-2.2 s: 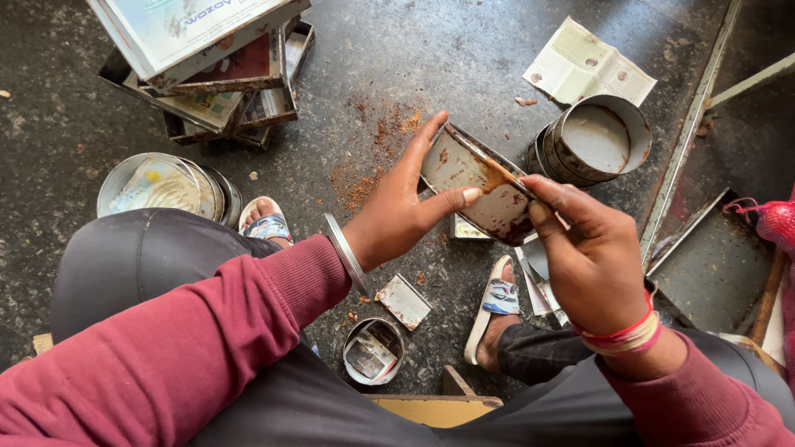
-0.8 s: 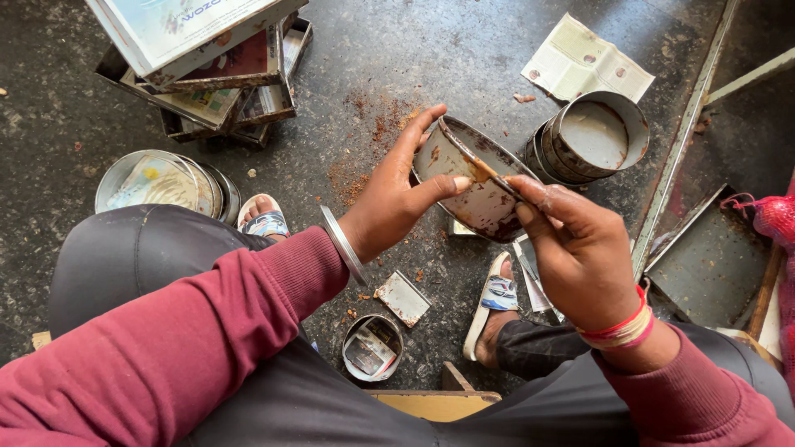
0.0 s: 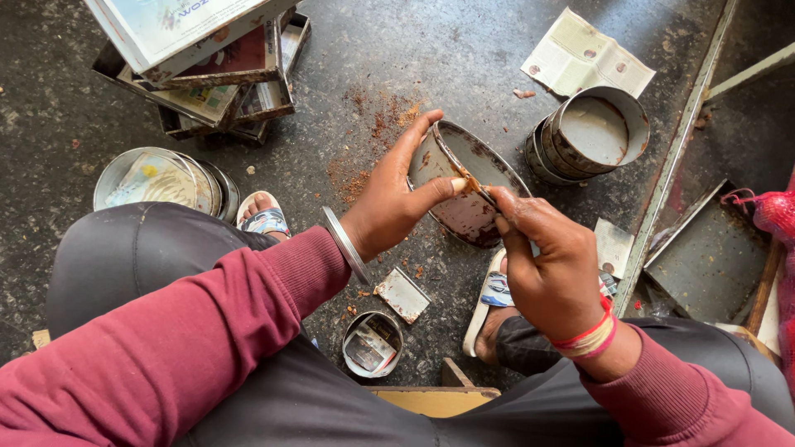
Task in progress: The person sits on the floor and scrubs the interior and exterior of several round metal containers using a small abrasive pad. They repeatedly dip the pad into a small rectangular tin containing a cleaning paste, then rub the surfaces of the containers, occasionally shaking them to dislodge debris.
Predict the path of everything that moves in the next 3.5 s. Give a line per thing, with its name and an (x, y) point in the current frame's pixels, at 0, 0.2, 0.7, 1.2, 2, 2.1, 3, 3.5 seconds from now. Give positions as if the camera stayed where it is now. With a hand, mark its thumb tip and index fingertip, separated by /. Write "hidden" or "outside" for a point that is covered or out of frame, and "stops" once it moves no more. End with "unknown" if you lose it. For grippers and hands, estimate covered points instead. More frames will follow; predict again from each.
left hand: (460, 186)/(442, 111) (457, 187)/(440, 110) (471, 192)/(441, 104) (461, 179)/(447, 104) (468, 185)/(449, 91) (465, 178)/(450, 90) (468, 175)/(450, 100) (426, 128)/(430, 102)

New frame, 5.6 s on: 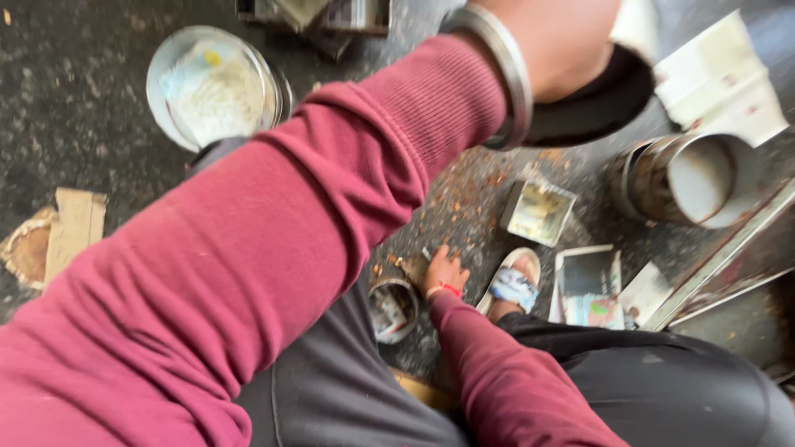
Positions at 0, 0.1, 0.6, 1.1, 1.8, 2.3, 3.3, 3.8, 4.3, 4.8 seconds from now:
round metal cake tin: (590, 81) (587, 65) (576, 49) (642, 64) (761, 34) (769, 28) (690, 75) (742, 67) outside outside
flat metal scraper: (420, 267) (419, 258) (660, 89) (723, 79) (744, 21) (745, 8) (680, 44) (720, 31) outside outside
left hand: (599, 25)/(593, 17) (595, 0)/outside outside outside outside outside outside outside outside outside
right hand: (416, 274)/(438, 250) (420, 268)/(435, 237) (663, 79)/(693, 49) (714, 72)/(732, 48) (770, 8)/outside outside (713, 34)/outside (731, 38)/outside outside outside

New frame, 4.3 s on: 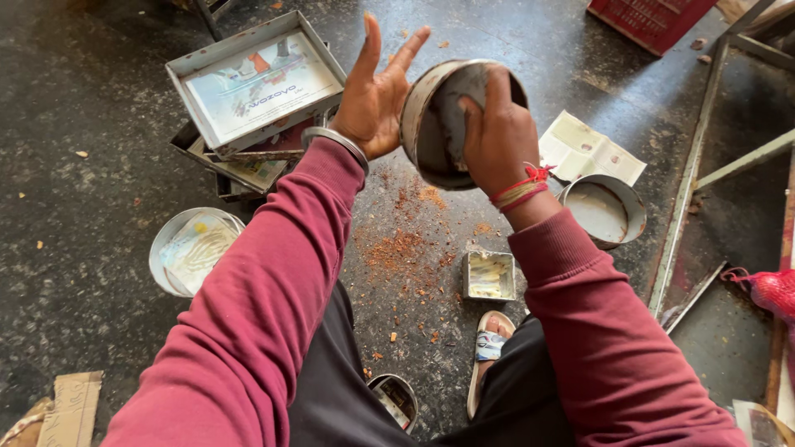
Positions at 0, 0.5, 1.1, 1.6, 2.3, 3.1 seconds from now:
round metal cake tin: (460, 124) (461, 113) (470, 125) (466, 141) (431, 156) (444, 134)
flat metal scraper: (462, 112) (470, 110) (454, 112) (439, 127) (434, 168) (442, 192)
left hand: (362, 21)/(425, 29) (367, 28)/(432, 48) (450, 77)/(460, 48) (437, 64)/(458, 58) (420, 141)/(453, 66) (442, 118)/(421, 58)
right hand: (462, 98)/(480, 75) (472, 90)/(487, 77) (455, 105)/(473, 82) (441, 134)/(452, 110) (454, 179)/(432, 161) (444, 167)/(430, 176)

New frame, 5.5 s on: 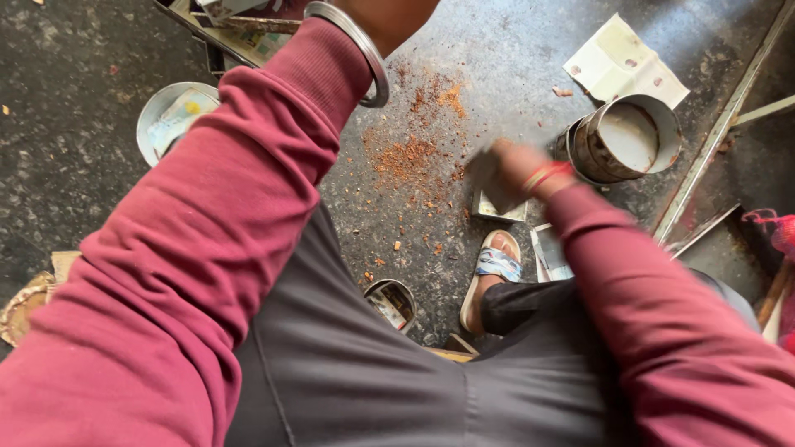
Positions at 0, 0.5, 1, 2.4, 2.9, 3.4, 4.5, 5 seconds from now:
round metal cake tin: hidden hidden (488, 25) (501, 2) (497, 1) outside (481, 3) outside
flat metal scraper: (487, 176) (415, 272) stops
right hand: (501, 166)/(501, 155) (459, 210)/(462, 201) (481, 213)/(482, 199) (450, 48)/outside (416, 95)/outside (415, 97)/(441, 1) (394, 132)/(406, 29) (399, 114)/(430, 39)

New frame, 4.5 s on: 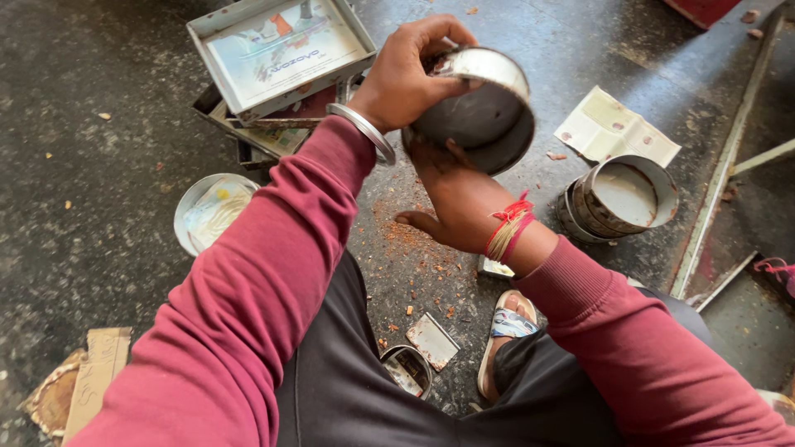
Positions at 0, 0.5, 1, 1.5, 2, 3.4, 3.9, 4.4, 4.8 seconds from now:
round metal cake tin: (472, 112) (501, 111) (494, 106) (481, 107) (459, 71) (421, 143) (423, 166) (431, 154) (461, 137)
small square tin of paste: (496, 266) (496, 266) (496, 266) (496, 266) (496, 266) (496, 266) (504, 241) (484, 245) (484, 245)
left hand: (477, 87)/(474, 53) (486, 91)/(491, 47) (492, 93)/(495, 40) (482, 91)/(481, 48) (430, 52)/(441, 38) (445, 110)/(423, 97) (451, 152)/(431, 121) (455, 130)/(422, 109) (484, 110)/(449, 84)
right hand: (400, 217)/(408, 134) (404, 202)/(430, 140) (414, 204)/(434, 132) (437, 170)/(456, 158) (464, 145)/(435, 127) (507, 245)/(511, 236) (491, 271)/(492, 263) (503, 162)/(511, 173) (505, 153)/(496, 154)

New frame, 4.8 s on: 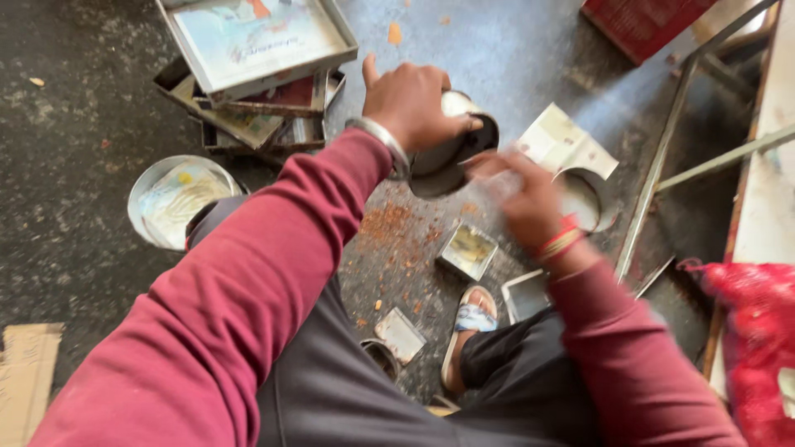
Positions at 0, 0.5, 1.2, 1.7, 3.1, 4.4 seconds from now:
round metal cake tin: (450, 147) (443, 160) (437, 150) (432, 156) (489, 123) (439, 128)
left hand: (475, 122)/(439, 94) (452, 143)/(458, 109) (446, 124)/(442, 98) (449, 128)/(424, 109) (475, 125)/(476, 75) (443, 101)/(430, 75)
right hand: (496, 164)/(485, 165) (432, 212)/(427, 197) (437, 227)/(424, 198) (414, 221)/(404, 196) (414, 216)/(429, 158) (422, 203)/(405, 177)

